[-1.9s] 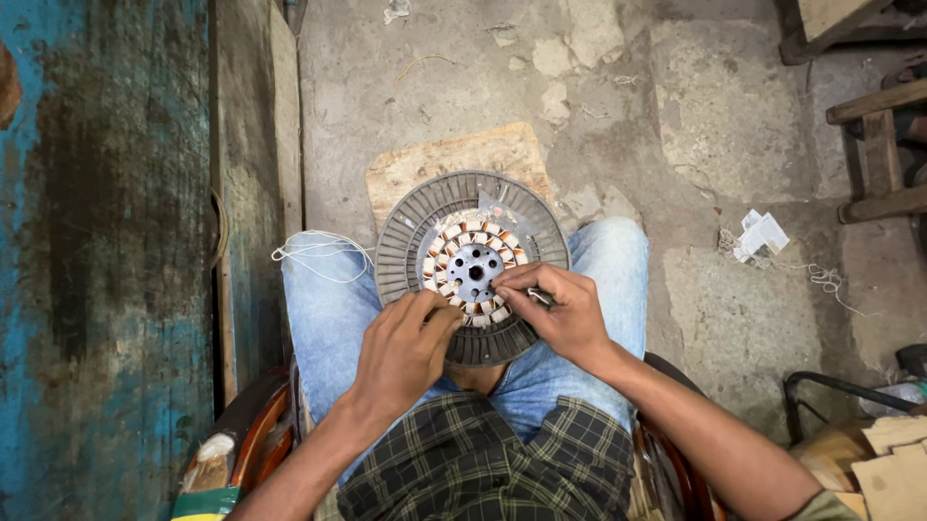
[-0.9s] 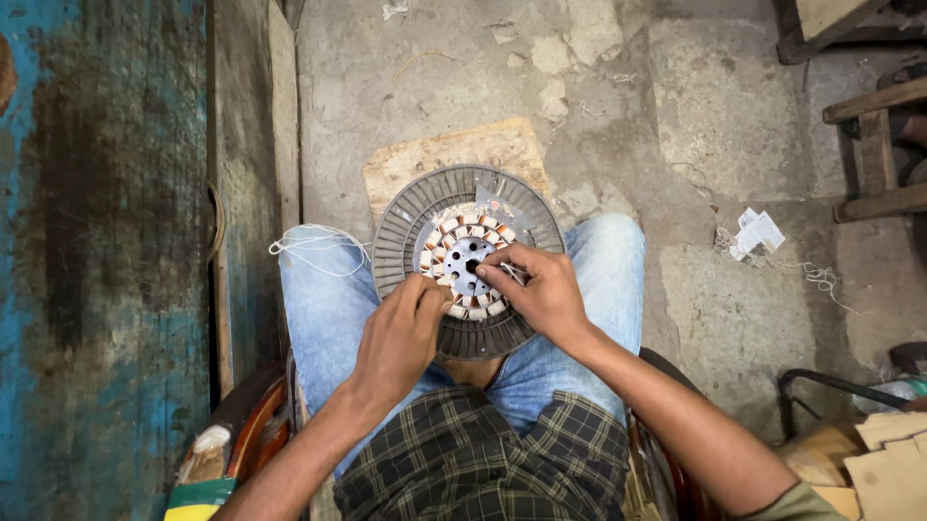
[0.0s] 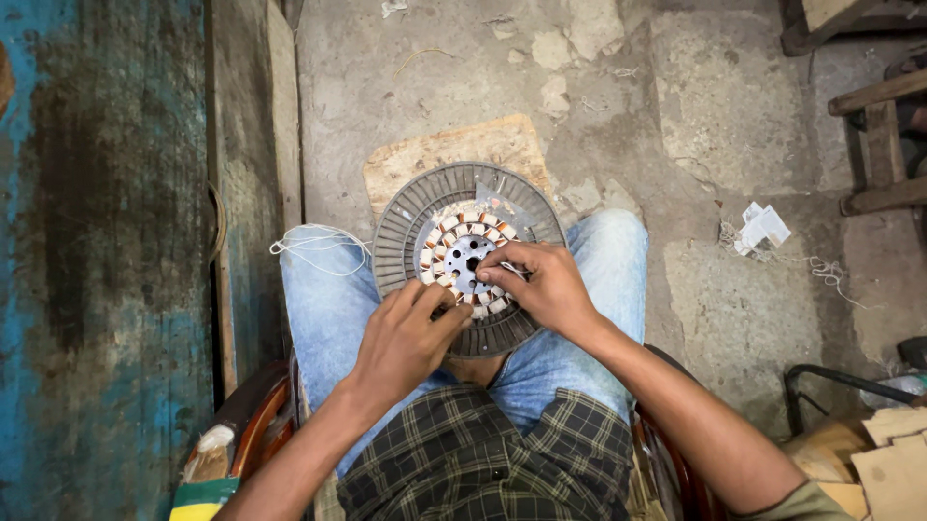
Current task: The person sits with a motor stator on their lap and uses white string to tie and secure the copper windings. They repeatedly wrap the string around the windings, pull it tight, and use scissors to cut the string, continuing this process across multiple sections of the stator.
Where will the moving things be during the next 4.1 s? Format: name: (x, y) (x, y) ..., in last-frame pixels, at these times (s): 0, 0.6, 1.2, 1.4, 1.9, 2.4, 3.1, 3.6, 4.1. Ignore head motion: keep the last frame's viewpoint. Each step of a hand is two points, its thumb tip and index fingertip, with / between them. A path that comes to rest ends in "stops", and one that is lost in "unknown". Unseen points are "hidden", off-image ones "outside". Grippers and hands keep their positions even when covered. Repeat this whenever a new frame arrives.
white string: (327, 249) (401, 325) (403, 330) (450, 340) (449, 329) (591, 291) (611, 267) (473, 326) (639, 258)
left hand: (463, 327)/(465, 309) (484, 353)/(479, 348) (470, 349)/(479, 357) (462, 337)/(475, 345) (452, 337)/(466, 346) (477, 338)/(475, 339) stops
right hand: (482, 273)/(482, 266) (452, 469)/(438, 422) (492, 450)/(483, 426) (499, 391)/(505, 372) (566, 308)/(545, 305) (870, 243)/(905, 211) (777, 248)/(768, 236) (531, 326)/(540, 304) (831, 212)/(869, 204)

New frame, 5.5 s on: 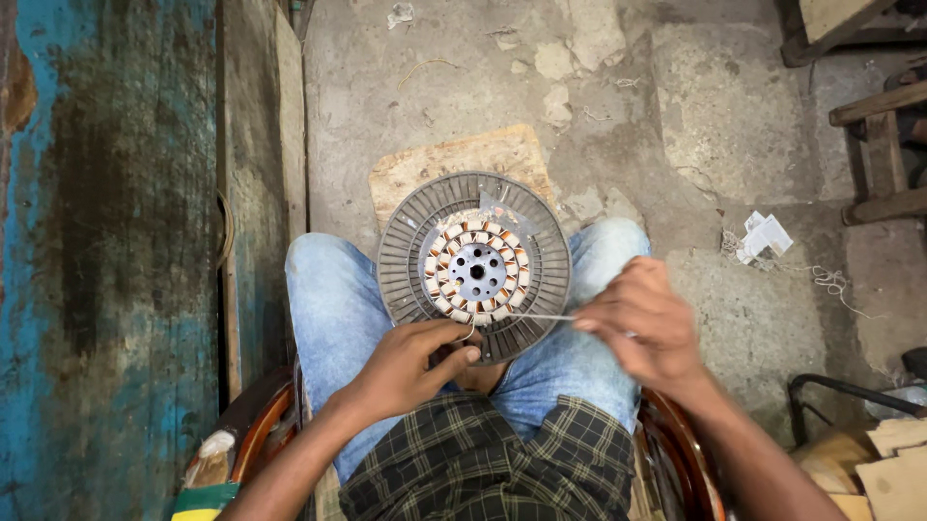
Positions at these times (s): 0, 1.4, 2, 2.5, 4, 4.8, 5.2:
white string: (543, 317) (543, 293) (672, 259) (532, 323) (562, 284) (585, 288) (602, 279)
left hand: (476, 353)/(476, 340) (480, 370)/(489, 356) (475, 367)/(483, 355) (479, 366)/(487, 351) (465, 325)/(469, 310) (455, 320)/(468, 302) (467, 331)/(470, 305)
right hand: (578, 320)/(577, 316) (551, 323)/(556, 285) (834, 226)/(849, 210) (564, 326)/(564, 330) (599, 265)/(606, 255) (490, 340)/(491, 327) (491, 291)/(501, 289)

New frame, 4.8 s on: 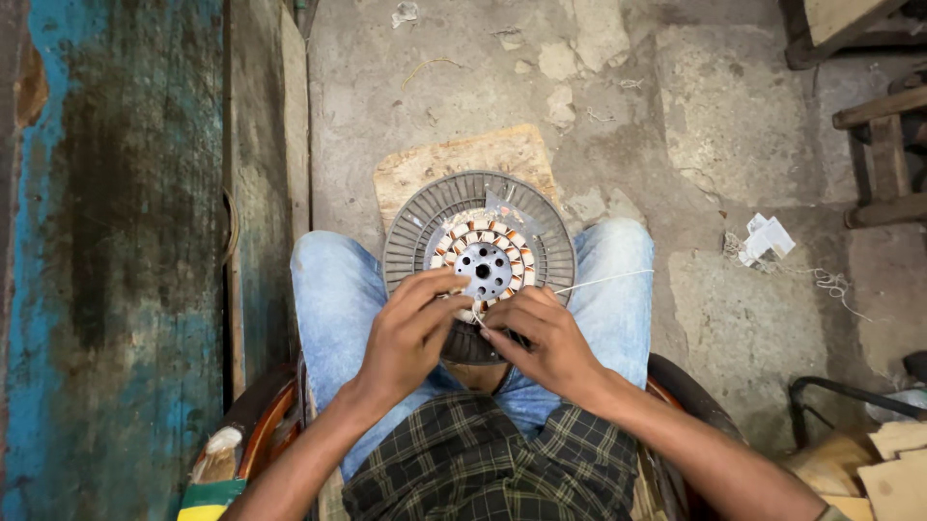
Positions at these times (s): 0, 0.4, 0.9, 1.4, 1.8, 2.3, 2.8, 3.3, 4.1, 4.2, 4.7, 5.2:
white string: (582, 284) (599, 275) (596, 273) (595, 276) (520, 298) (513, 352) (481, 348) (479, 347) (508, 326) (508, 322) (518, 290) (569, 244)
left hand: (452, 317)/(466, 299) (465, 328)/(467, 301) (462, 328)/(472, 299) (455, 328)/(476, 300) (459, 324)/(473, 295) (455, 325)/(474, 295) (454, 319)/(471, 295) (457, 325)/(474, 297) (472, 353)/(470, 346) (471, 350)/(467, 344) (454, 319)/(456, 305) (472, 278)/(486, 252)
right hand: (488, 337)/(489, 324) (488, 288)/(498, 285) (482, 284)/(500, 282) (479, 283)/(488, 274) (528, 292)/(547, 268) (534, 394)/(533, 381) (508, 413)/(509, 419) (511, 411)/(511, 415) (547, 319)/(539, 309) (548, 314)/(542, 303) (566, 285)/(564, 274) (611, 237)/(618, 230)

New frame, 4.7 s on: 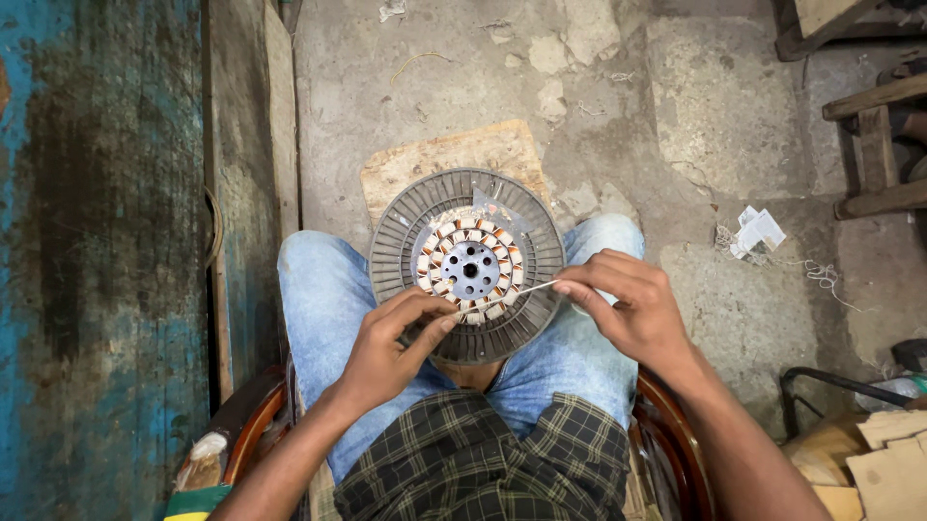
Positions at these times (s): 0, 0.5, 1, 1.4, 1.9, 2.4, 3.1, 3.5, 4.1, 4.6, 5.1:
white string: (514, 294) (565, 247) (524, 249) (522, 245) (489, 264) (458, 283) (526, 252) (544, 243) (557, 242) stops
large metal scissors: hidden hidden hidden outside outside outside (261, 154) (597, 313) (557, 328) (524, 322) (524, 321)
left hand: (450, 324)/(452, 310) (468, 282)/(482, 255) (459, 263)/(470, 244) (450, 270)/(472, 244) (455, 266)/(470, 247) (447, 267)/(465, 253) (443, 267)/(464, 250) (449, 261)/(459, 250) (448, 265)/(458, 265) (455, 275)/(454, 285) (451, 278)/(456, 283)
right hand: (562, 288)/(561, 278) (608, 240)/(615, 233) (567, 263)/(569, 250) (278, 191)/(264, 166) outside outside (371, 199)/(336, 107) (611, 375)/(623, 285) (578, 388)/(586, 304) (549, 376)/(555, 296) (546, 376)/(550, 296)

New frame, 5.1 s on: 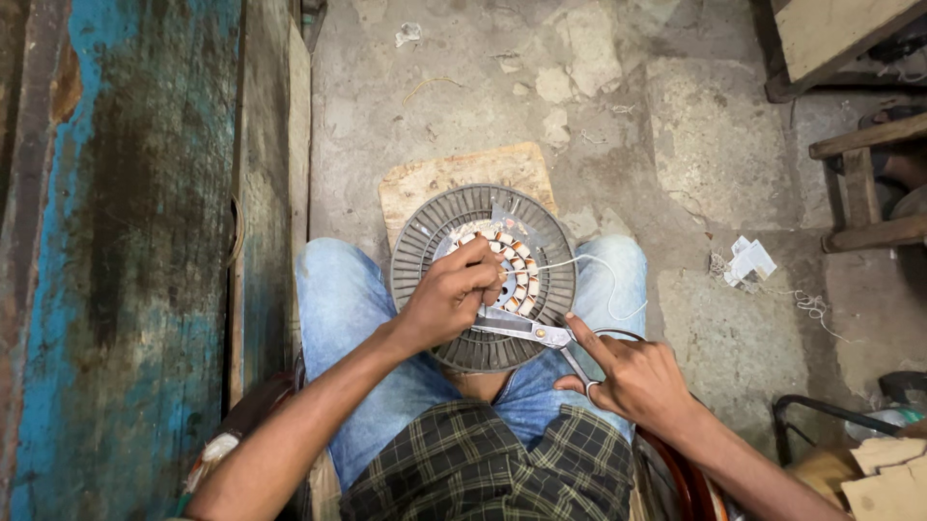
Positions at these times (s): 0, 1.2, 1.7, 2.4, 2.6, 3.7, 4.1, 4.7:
white string: (587, 258) hidden hidden (584, 264) (585, 271) (577, 273) (587, 291) (608, 295)
large metal scissors: (543, 334) outside outside stops
left hand: (476, 289)/(483, 295) (450, 297)/(449, 285) (448, 298)/(452, 282) (493, 341)/(504, 284) (507, 344)/(531, 237) (506, 351)/(494, 282) (508, 341)/(492, 276) (524, 349)/(486, 287)
right hand: (561, 390)/(567, 312) (11, 116)/(2, 94) (127, 242)/(123, 200) (573, 287)/(569, 273) (568, 289)/(564, 281) (599, 263)/(581, 265) (565, 293)/(559, 285) (541, 330)/(531, 321)

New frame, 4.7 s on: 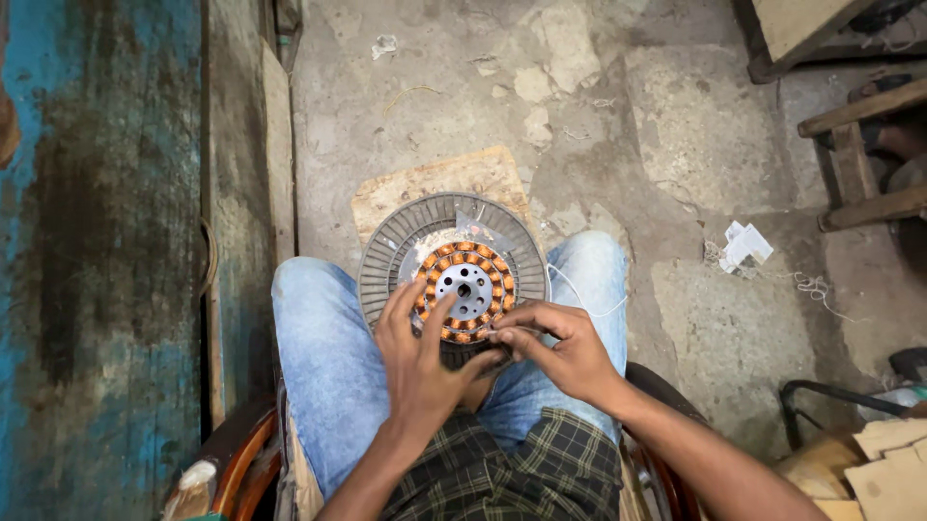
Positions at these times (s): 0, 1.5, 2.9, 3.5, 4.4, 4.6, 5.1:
white string: (572, 294) (532, 332) (394, 243) (400, 288) (376, 228) (364, 229) (401, 238)
left hand: (495, 354)/(448, 296) (468, 362)/(471, 356) (94, 291)/(121, 280) (310, 303)/(321, 304) (154, 236)/(172, 229) (287, 244)/(278, 205) (220, 262)/(213, 248)
right hand: (509, 334)/(499, 325) (506, 339)/(505, 329) (674, 185)/(669, 185) (538, 291)/(535, 286) (605, 225)/(601, 218) (547, 267)/(545, 256) (593, 224)/(596, 216)

